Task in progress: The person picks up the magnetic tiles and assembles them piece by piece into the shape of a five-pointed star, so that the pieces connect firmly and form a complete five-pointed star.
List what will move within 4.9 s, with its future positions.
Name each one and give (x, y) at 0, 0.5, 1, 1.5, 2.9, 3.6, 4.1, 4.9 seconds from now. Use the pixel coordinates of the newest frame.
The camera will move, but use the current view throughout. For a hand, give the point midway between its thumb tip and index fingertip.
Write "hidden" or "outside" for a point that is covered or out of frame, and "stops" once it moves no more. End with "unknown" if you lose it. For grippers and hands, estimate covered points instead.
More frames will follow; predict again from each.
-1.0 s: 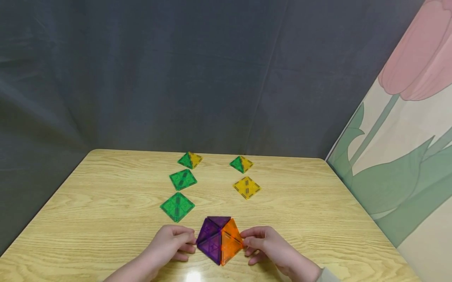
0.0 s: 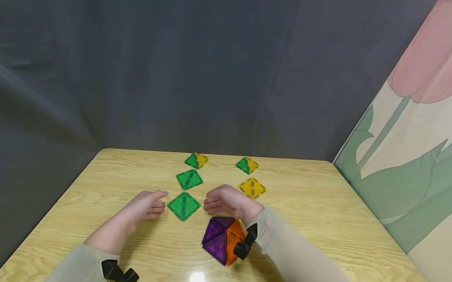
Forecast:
green magnetic tile pair: (184, 206) (184, 207) (183, 209) (188, 201) (225, 209) (226, 211) stops
left hand: (170, 195) (173, 203) (174, 206) (179, 199) (215, 207) (219, 209) stops
right hand: (213, 196) (208, 201) (205, 202) (206, 200) (243, 203) (243, 209) (241, 211) (239, 212)

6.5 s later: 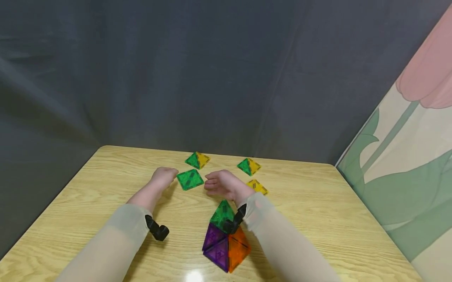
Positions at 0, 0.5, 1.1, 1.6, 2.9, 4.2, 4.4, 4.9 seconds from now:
green magnetic tile pair: (190, 179) (190, 185) (192, 185) (203, 198) (206, 226) (206, 230) stops
left hand: (180, 171) (184, 179) (186, 180) (194, 197) (202, 241) (204, 245) stops
right hand: (211, 176) (211, 180) (211, 181) (222, 192) (219, 207) (213, 213) stops

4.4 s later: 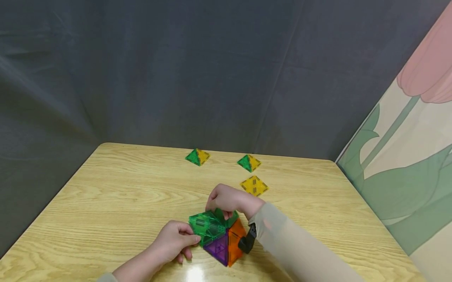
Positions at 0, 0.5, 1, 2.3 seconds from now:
purple and orange pentagonal tile pyramid: (227, 244) (227, 244) (226, 242) (220, 234)
green magnetic tile pair: (226, 219) (226, 219) (225, 212) (230, 208)
right hand: (212, 210) (211, 209) (235, 196) unknown

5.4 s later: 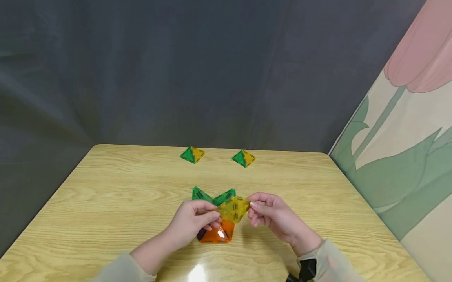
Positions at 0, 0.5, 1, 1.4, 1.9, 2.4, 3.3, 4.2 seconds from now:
yellow magnetic tile pair: (234, 209) (234, 222) (237, 229) stops
left hand: (225, 213) (230, 235) (237, 247) (239, 245) (240, 243) (238, 246) (183, 191) unknown
right hand: (254, 205) (247, 217) (247, 218) (247, 216) (246, 215) (243, 217) (246, 202) unknown

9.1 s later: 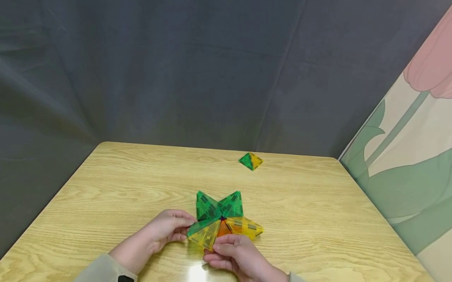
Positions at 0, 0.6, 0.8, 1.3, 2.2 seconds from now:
left hand: (202, 222) (201, 220) (201, 220) (192, 215) unknown
right hand: (217, 245) (219, 246) (220, 246) (233, 242) unknown

